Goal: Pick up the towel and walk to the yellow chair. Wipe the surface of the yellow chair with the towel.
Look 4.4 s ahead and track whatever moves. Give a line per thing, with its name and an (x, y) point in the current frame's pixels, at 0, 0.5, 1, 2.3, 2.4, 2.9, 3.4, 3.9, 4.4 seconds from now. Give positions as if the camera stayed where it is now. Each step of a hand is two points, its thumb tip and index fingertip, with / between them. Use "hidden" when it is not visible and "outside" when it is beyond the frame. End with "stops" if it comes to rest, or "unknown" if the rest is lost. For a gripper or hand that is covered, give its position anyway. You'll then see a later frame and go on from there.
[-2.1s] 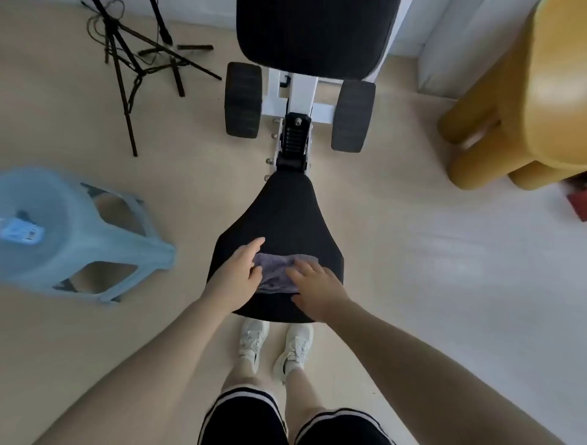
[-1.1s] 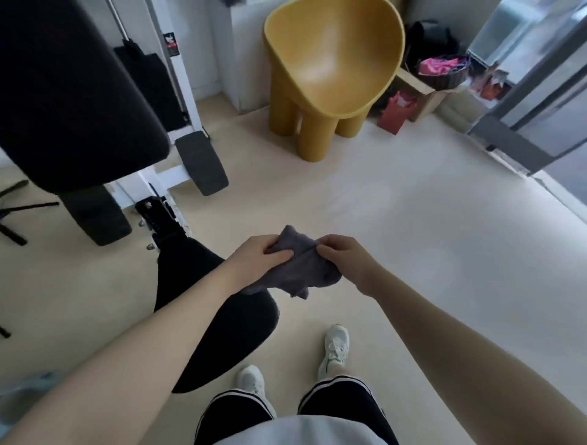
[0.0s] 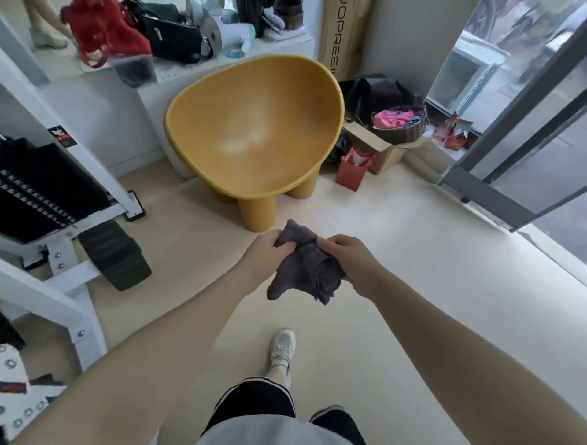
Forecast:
small purple-grey towel: (306, 263) (329, 162) (316, 109) (218, 128) (217, 129) (211, 143) (198, 161) (203, 169) (221, 178)
left hand: (292, 242)/(294, 246) (313, 149)/(321, 144) (302, 108)/(304, 106) (207, 122)/(204, 124) (207, 128)/(204, 129) (190, 137)/(183, 142) (202, 170)/(189, 175) (203, 173)/(187, 172) (206, 175)/(192, 173)
right hand: (315, 239)/(321, 250) (333, 140)/(340, 145) (315, 95)/(322, 96) (213, 119)/(213, 125) (212, 121)/(211, 127) (211, 139)/(208, 136) (197, 160)/(192, 158) (206, 171)/(197, 168) (222, 179)/(214, 180)

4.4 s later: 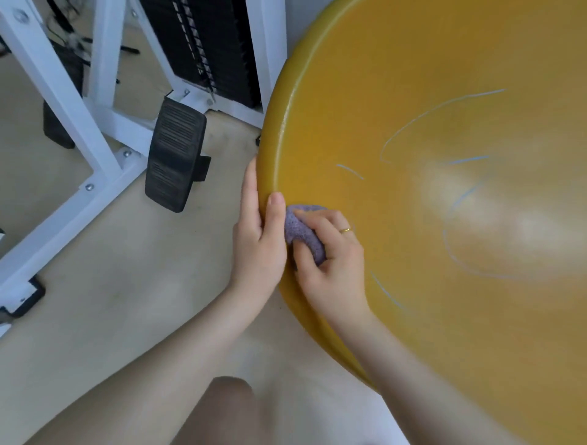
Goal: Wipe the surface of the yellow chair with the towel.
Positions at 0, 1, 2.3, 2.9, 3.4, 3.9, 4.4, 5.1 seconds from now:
small purple-grey towel: (305, 231) (341, 143) (355, 151) (336, 181) (316, 256) (323, 243) (359, 196) (361, 215)
left hand: (275, 190)/(257, 151) (273, 190)/(253, 154) (276, 189)/(254, 152) (282, 194)/(254, 153) (281, 194)/(253, 153) (281, 193)/(251, 153) (283, 192)/(253, 150) (303, 245)/(265, 212)
right hand: (303, 239)/(289, 215) (337, 149)/(343, 128) (356, 159)/(356, 140) (340, 185)/(337, 167) (315, 260)/(306, 244) (322, 247)/(316, 231) (362, 201)/(360, 184) (367, 224)/(363, 204)

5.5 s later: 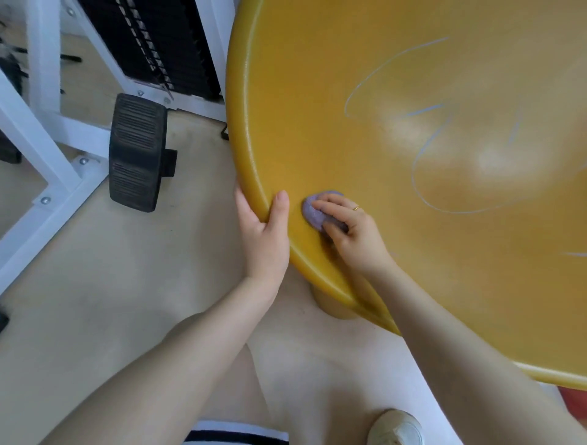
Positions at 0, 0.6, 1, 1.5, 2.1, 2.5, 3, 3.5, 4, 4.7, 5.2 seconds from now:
small purple-grey towel: (321, 211) (325, 249) (353, 183) (341, 237) (361, 285) (382, 215) (374, 237) (376, 263) (385, 182) (411, 175) (420, 225)
left hand: (281, 188)/(246, 166) (282, 189)/(247, 166) (283, 188)/(244, 165) (283, 189)/(246, 170) (324, 242)/(313, 232) (323, 241)/(314, 239) (309, 233)/(299, 238) (307, 240)/(252, 223) (354, 262)/(324, 247) (388, 274)/(372, 212) (393, 279)/(385, 210)
right hand: (327, 223)/(310, 206) (323, 249)/(304, 231) (361, 186)/(349, 168) (352, 241)/(334, 223) (369, 286)/(343, 267) (374, 224)/(371, 202) (374, 245)/(367, 225) (376, 283)/(348, 259) (380, 194)/(369, 177) (405, 184)/(395, 171) (418, 237)/(407, 225)

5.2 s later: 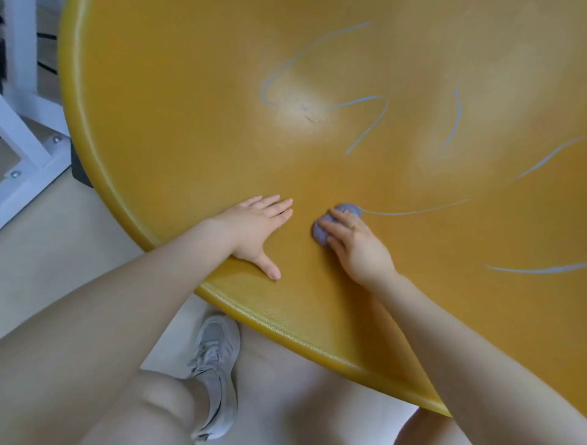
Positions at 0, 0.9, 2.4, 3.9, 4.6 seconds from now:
small purple-grey towel: (334, 223) (337, 228) (395, 207) (438, 220) (433, 202)
left hand: (282, 276)/(295, 204) (285, 274)/(294, 203) (337, 269)/(347, 212) (344, 277)/(356, 210) (358, 276)/(370, 214)
right hand: (328, 235)/(322, 222) (327, 235)/(325, 221) (381, 219)/(387, 199) (420, 230)/(426, 209) (424, 207)/(422, 190)

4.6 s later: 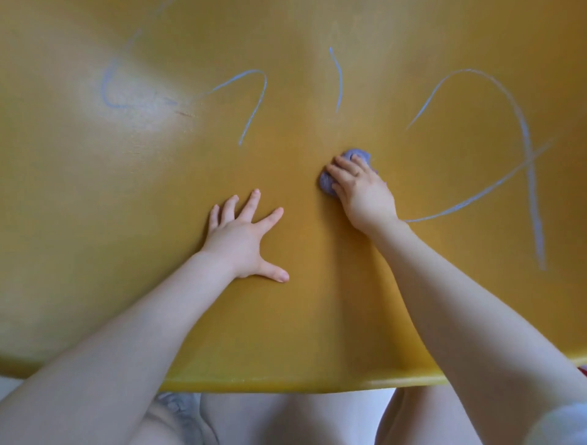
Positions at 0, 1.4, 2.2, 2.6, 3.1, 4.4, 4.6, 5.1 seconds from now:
small purple-grey towel: (342, 172) (346, 318) (393, 308) (398, 288) (405, 183) (403, 191) (390, 142) (368, 201)
left hand: (288, 275)/(283, 204) (312, 301)/(313, 235) (331, 307)/(324, 229) (336, 283)/(323, 228) (331, 270)/(323, 217) (348, 240)/(344, 171) (347, 239)/(344, 169) (349, 239)/(333, 164)
right hand: (335, 180)/(329, 162) (333, 347)/(326, 325) (378, 330)/(373, 303) (382, 309)/(387, 282) (400, 200)/(390, 186) (385, 205)/(383, 180) (369, 156)/(373, 133) (354, 216)/(348, 190)

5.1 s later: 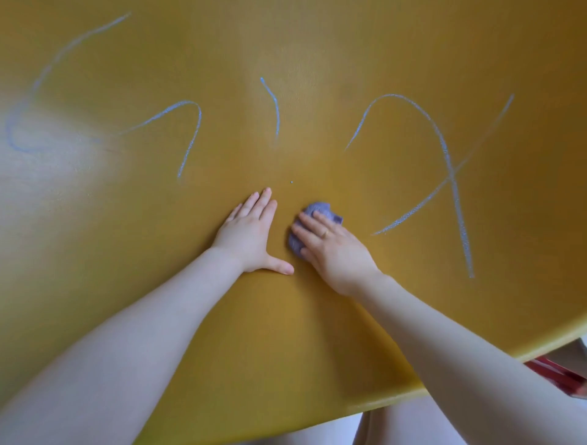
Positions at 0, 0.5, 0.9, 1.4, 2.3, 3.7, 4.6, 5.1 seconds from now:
small purple-grey towel: (312, 227) (311, 188) (364, 251) (387, 292) (391, 289) (436, 242) (413, 214) (579, 121)
left hand: (296, 267)/(275, 192) (294, 266)/(261, 185) (307, 273)/(292, 207) (329, 302)/(301, 223) (330, 304)/(301, 220) (352, 297)/(348, 213) (388, 229)/(388, 151) (383, 227)/(390, 150)
right hand: (299, 244)/(293, 217) (304, 204)/(292, 186) (359, 267)/(345, 250) (381, 326)/(367, 309) (377, 304)/(365, 280) (416, 254)/(413, 226) (393, 232)/(389, 211) (540, 151)/(539, 121)

